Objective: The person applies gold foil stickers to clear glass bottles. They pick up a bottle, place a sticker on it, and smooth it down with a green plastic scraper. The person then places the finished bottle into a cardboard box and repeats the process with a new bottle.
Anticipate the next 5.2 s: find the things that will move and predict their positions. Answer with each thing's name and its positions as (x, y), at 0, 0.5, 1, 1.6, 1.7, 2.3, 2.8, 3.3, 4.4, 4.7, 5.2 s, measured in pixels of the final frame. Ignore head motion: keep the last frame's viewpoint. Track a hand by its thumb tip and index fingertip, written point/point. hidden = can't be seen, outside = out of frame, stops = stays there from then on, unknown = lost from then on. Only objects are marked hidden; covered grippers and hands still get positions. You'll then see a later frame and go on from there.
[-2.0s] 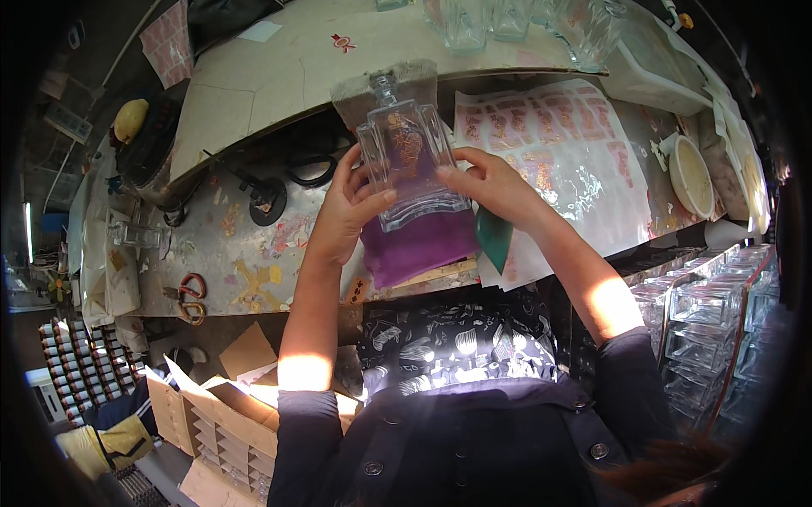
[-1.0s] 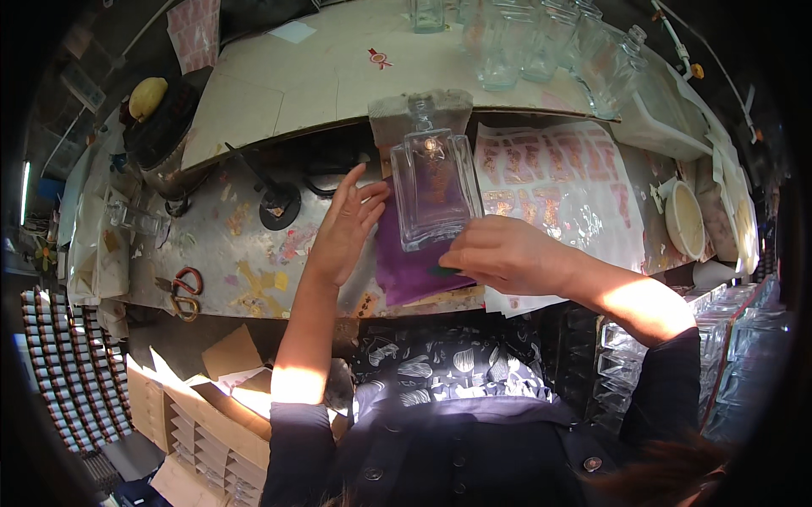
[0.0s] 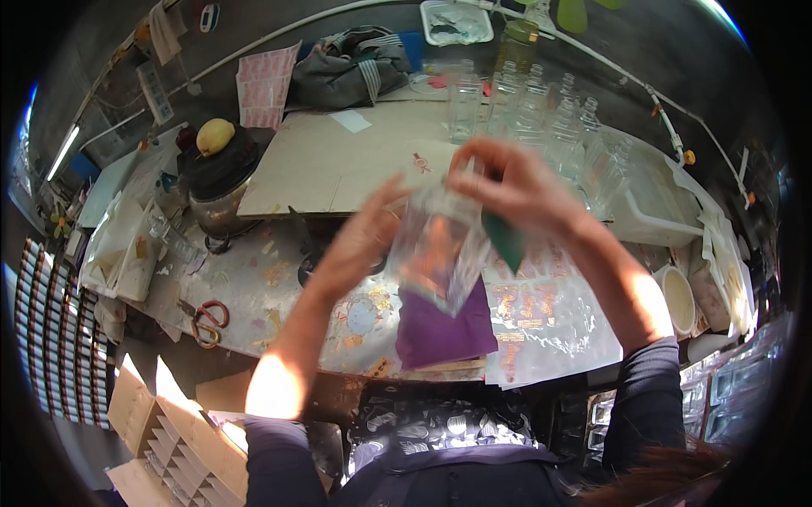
clear glass bottle: (440, 243) hidden hidden hidden hidden (437, 121) stops
clear glass bottle: hidden hidden (187, 493) (177, 497) (158, 482) (402, 284) (445, 270) (438, 271) (437, 269) (448, 268) (441, 273)
green plastic scraper: (505, 240) (489, 179) (479, 148) (490, 260) (490, 267) (488, 323) (488, 334) (578, 343) (588, 385) (591, 399) (563, 377)
gold foil sticker: (613, 294) (613, 294) (613, 294) (613, 294) (613, 294) (613, 294) (613, 294) (609, 294) (590, 348) (587, 360) (593, 351)
left hand: (390, 221)/(396, 181) (109, 438)/(107, 434) (195, 485)/(189, 492) (143, 481)/(151, 491) (115, 463)/(126, 476) (347, 205)/(357, 222) (418, 246)/(426, 244) (416, 244)/(425, 244) (418, 242)/(424, 243) (420, 235)/(437, 241) (416, 239)/(431, 244)

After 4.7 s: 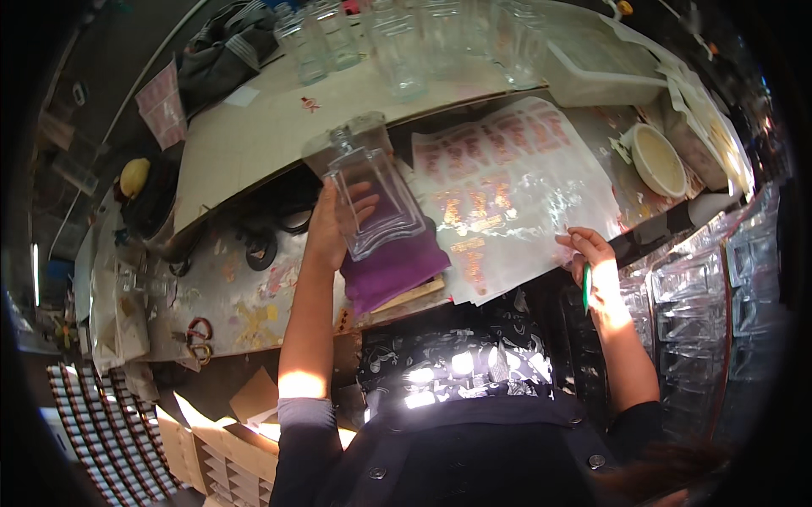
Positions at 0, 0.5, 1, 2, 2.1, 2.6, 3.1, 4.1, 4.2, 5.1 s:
clear glass bottle: (372, 196) (367, 204) (365, 201) (370, 201) (369, 202) (367, 202) (367, 201) (365, 203) (367, 201) (303, 221)
green plastic scraper: (587, 286) (538, 273) (453, 250) (461, 255) (461, 255) (467, 248) (462, 259) (344, 187) (363, 213) (380, 175)
gold foil sticker: (566, 245) (572, 231) (364, 172) (357, 188) (356, 188) (355, 188) (356, 187) (352, 184) (352, 184) (267, 221)
left hand: (324, 178)/(352, 174) (321, 183)/(347, 180) (325, 183)/(348, 180) (359, 218)/(334, 191) (361, 226)/(336, 194) (336, 222)/(335, 198) (360, 232)/(336, 197) (346, 224)/(338, 201) (337, 221)/(335, 200) (282, 196)/(311, 149)
right hand: (574, 238)/(569, 231) (565, 273)/(566, 254) (417, 188)/(403, 171) (394, 213)/(404, 200) (395, 216)/(404, 203) (404, 199)/(401, 204) (394, 218)/(404, 208) (378, 194)/(362, 186) (394, 219)/(372, 212) (304, 156)/(299, 150)

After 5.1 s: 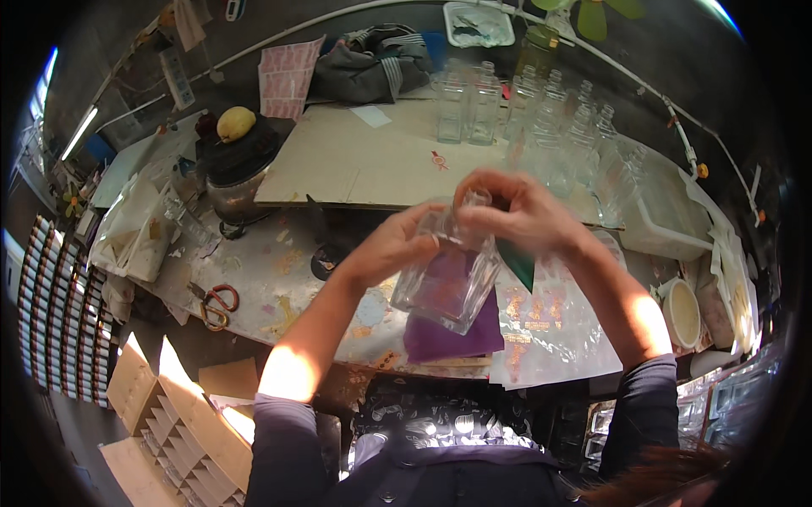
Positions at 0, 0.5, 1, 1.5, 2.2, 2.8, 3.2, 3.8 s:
clear glass bottle: (448, 269) (451, 81) hidden hidden (411, 104) stops
clear glass bottle: hidden hidden (195, 488) (143, 467) (431, 271) (455, 271) (451, 265) (447, 264)
green plastic scraper: (516, 262) (471, 78) (463, 110) (423, 278) (511, 319) (497, 343) (590, 338) hidden
gold foil sticker: hidden hidden hidden hidden (612, 267) (612, 267) (612, 267) (597, 351)
left hand: (438, 239)/(456, 208) (89, 350)/(88, 338) (202, 479)/(199, 485) (105, 449)/(111, 459) (378, 207)/(388, 218) (404, 246)/(459, 240) (440, 234)/(438, 234) (436, 230)/(438, 235)
right hand: (467, 217)/(459, 208) (454, 44)/(458, 31) (443, 80)/(439, 63) (374, 249)/(365, 239) (473, 259)/(443, 285) (481, 279)/(441, 315) (601, 305)/(601, 292) (576, 395)/(593, 366)

